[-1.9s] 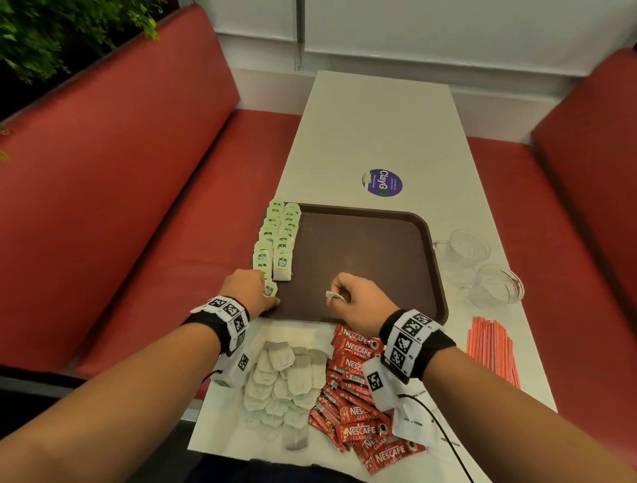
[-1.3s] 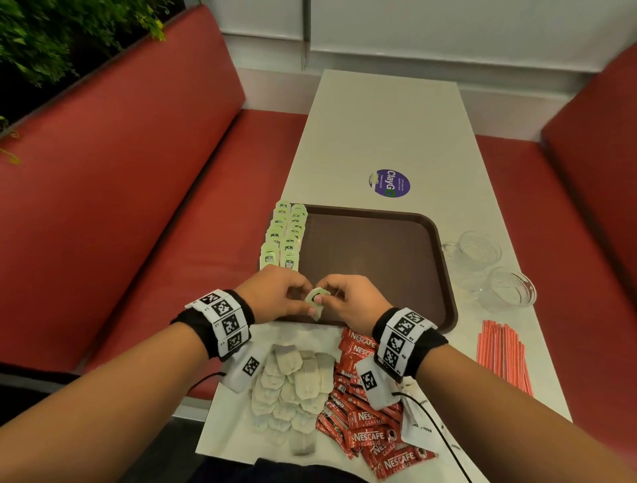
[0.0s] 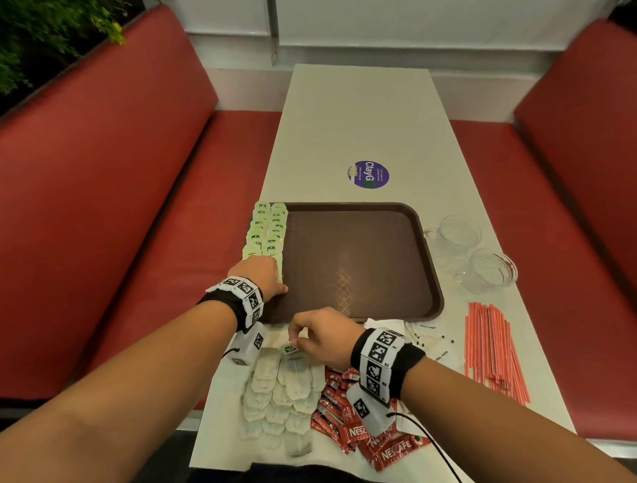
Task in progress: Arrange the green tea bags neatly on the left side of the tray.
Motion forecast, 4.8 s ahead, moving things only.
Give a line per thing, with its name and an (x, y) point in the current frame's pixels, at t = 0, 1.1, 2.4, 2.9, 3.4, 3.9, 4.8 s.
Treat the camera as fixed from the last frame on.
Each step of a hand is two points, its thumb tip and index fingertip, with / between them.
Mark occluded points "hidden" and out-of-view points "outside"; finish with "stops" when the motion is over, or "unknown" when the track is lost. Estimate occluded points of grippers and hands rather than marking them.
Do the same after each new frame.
green tea bag: (293, 351) (292, 308) (274, 287) (271, 286) (271, 286) hidden hidden
green tea bag: hidden (297, 377) (297, 369) (311, 345) (306, 339) (315, 317) (328, 314)
green tea bag: hidden hidden (265, 365) (262, 365) (272, 339) (282, 311) (275, 295)
left hand: (289, 287)/(273, 278) (294, 310)/(285, 309) (286, 271)/(271, 267) (267, 386)/(270, 363) (292, 341)/(290, 340) (280, 303)/(282, 303) (289, 285)/(267, 282)
right hand: (297, 338)/(295, 341) (299, 294)/(299, 296) (299, 376)/(292, 367) (305, 354)/(318, 354) (288, 348)/(289, 338) (299, 318)/(302, 312) (325, 316)/(328, 314)

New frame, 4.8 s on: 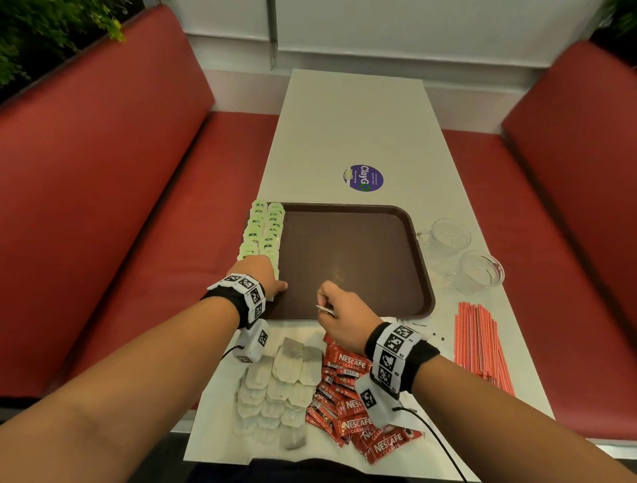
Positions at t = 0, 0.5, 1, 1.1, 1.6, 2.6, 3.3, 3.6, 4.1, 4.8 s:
green tea bag: (324, 310) (322, 310) (309, 307) (301, 305) (267, 289) hidden hidden hidden (264, 302) (264, 302)
green tea bag: (272, 292) (268, 285) (268, 279) hidden hidden hidden hidden hidden hidden hidden
green tea bag: hidden hidden hidden hidden hidden hidden (290, 336) (297, 296) (287, 216) (296, 213)
green tea bag: hidden hidden hidden (288, 361) (288, 361) (299, 342) (309, 328) (319, 299) (335, 308) (342, 310)
left hand: (285, 283)/(264, 279) (265, 287)/(249, 281) (268, 305)/(247, 288) (282, 309)/(268, 289) (261, 284)/(254, 287) (278, 301)/(272, 300) (289, 322)/(294, 322) (294, 294)/(297, 286) (288, 225)/(280, 220) (290, 222)/(294, 222)
right hand: (322, 312)/(325, 309) (320, 314)/(323, 308) (304, 309)/(308, 310) (298, 305)/(303, 306) (286, 341)/(286, 316) (291, 346)/(294, 343) (292, 336)/(297, 329) (297, 302)/(304, 304) (325, 327)/(325, 315) (328, 325)/(333, 320)

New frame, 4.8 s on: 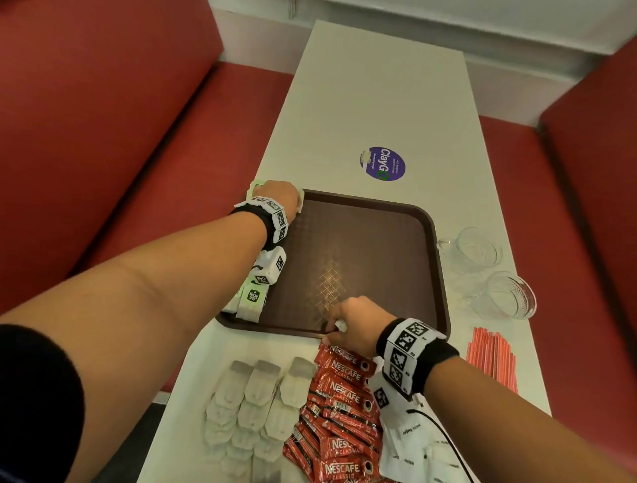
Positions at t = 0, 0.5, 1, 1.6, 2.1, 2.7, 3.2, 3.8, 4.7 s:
green tea bag: (340, 325) (335, 274) (324, 263) (295, 204) stops
green tea bag: hidden hidden hidden hidden hidden (263, 384) (264, 378) (270, 332) (295, 246)
green tea bag: hidden hidden hidden hidden hidden (297, 386) (282, 381) (295, 338) (325, 276)
left hand: (292, 208)/(297, 208) (334, 234)/(334, 232) (325, 257)/(325, 255) (293, 199)/(282, 201) (300, 204)/(292, 202) (298, 311)/(297, 311) (260, 393)/(264, 375) (269, 322)/(272, 321) (291, 244)/(286, 248)
right hand: (323, 340)/(329, 334) (326, 275)/(331, 284) (318, 271)/(322, 273) (345, 340)/(340, 334) (346, 340)/(340, 337) (306, 379)/(307, 366) (286, 389)/(290, 380) (296, 334)/(309, 340) (317, 279)/(318, 268)

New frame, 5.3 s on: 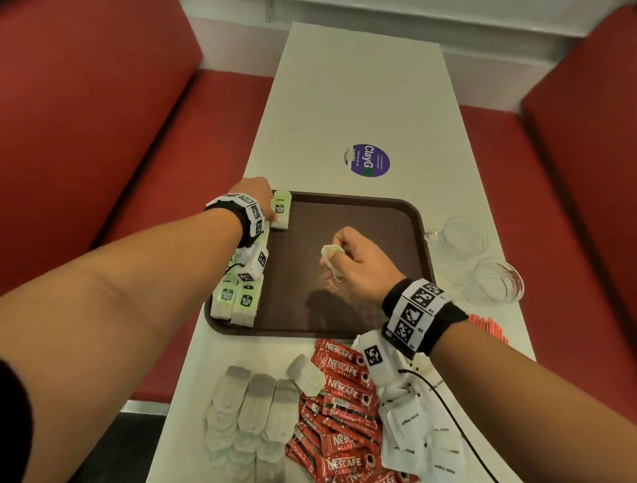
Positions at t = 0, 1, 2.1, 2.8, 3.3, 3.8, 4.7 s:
green tea bag: (331, 256) (313, 242) (281, 218) (285, 228) (281, 229) (275, 230) (275, 230)
green tea bag: (306, 374) (306, 374) (306, 374) (296, 370) (309, 337) (320, 336) (312, 360)
left hand: (276, 216)/(265, 200) (319, 223)/(317, 225) (279, 218)/(270, 198) (297, 214)/(276, 220) (303, 233)/(298, 229) (284, 448)/(284, 410) (293, 365)/(286, 357)
right hand: (327, 246)/(333, 256) (314, 234)/(316, 242) (318, 369)/(312, 368) (307, 375)/(304, 374) (311, 328)/(323, 332) (322, 338)/(337, 347) (296, 363)/(301, 370)

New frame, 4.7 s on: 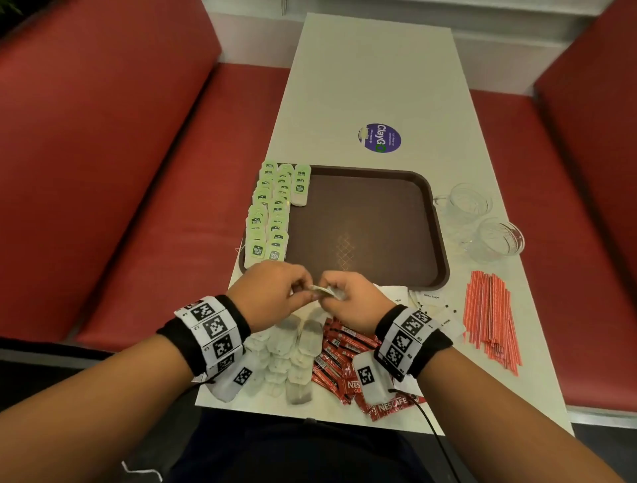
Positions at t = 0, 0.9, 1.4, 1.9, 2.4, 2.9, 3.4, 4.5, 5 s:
green tea bag: (334, 294) (340, 280) (346, 259) (357, 240) (356, 234) (370, 226) (359, 229) (350, 230) (339, 237)
green tea bag: (320, 290) (327, 279) (318, 237) (299, 195) (303, 203) hidden hidden hidden hidden
green tea bag: hidden (334, 278) (345, 256) (356, 237) (352, 231) (357, 223) (324, 206) hidden (301, 196)
left hand: (319, 296)/(312, 293) (318, 272)/(316, 277) (310, 230)/(311, 231) (294, 190)/(285, 190) (311, 198)/(296, 194) (357, 214)/(349, 213) (319, 202)/(317, 203) (309, 204)/(295, 201) (331, 241)/(329, 240)
right hand: (321, 299)/(325, 302) (320, 289)/(323, 290) (328, 262)/(330, 256) (354, 251)/(353, 249) (349, 239)/(350, 239) (347, 225)/(352, 226) (345, 229)/(350, 227) (351, 229)/(350, 229) (341, 237)/(340, 234)

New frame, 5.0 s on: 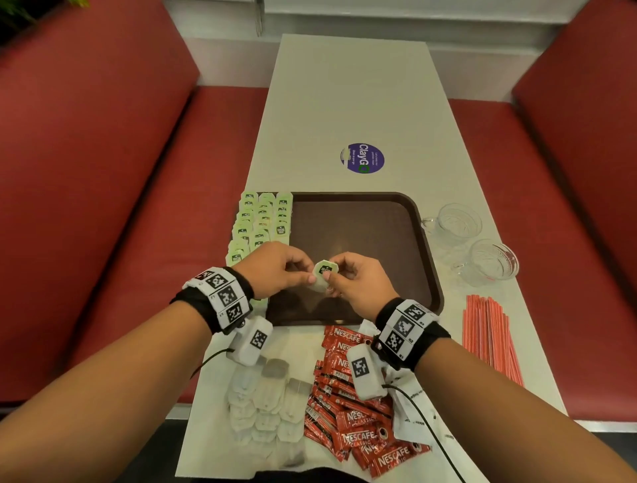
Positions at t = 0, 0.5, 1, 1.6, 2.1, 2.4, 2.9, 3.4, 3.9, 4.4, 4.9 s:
green tea bag: (323, 274) (281, 244) (287, 251) (280, 246) (280, 246) (280, 246) (280, 246) (280, 246) hidden hidden hidden
green tea bag: hidden hidden hidden hidden (258, 358) (263, 334) (267, 323) (288, 286) (280, 251) (284, 256) hidden
green tea bag: hidden hidden hidden (269, 387) (268, 357) (279, 332) (297, 293) (309, 287) (320, 283) (323, 279) (327, 269)
left hand: (316, 280)/(313, 278) (275, 243)/(269, 236) (290, 241)/(277, 238) (263, 293)/(260, 296) (264, 374)/(254, 361) (259, 337)/(252, 334) (265, 325)/(270, 308) (284, 284)/(282, 284) (279, 241)/(273, 239) (294, 242)/(272, 244) (328, 259)/(323, 258)
right hand: (325, 274)/(325, 270) (293, 369)/(292, 354) (282, 412)/(278, 376) (275, 395)/(260, 374) (268, 357)/(274, 357) (277, 340)/(285, 337) (301, 298)/(286, 299) (293, 295)/(297, 298) (315, 287)/(311, 292) (326, 285)/(328, 284) (321, 268)/(324, 270)

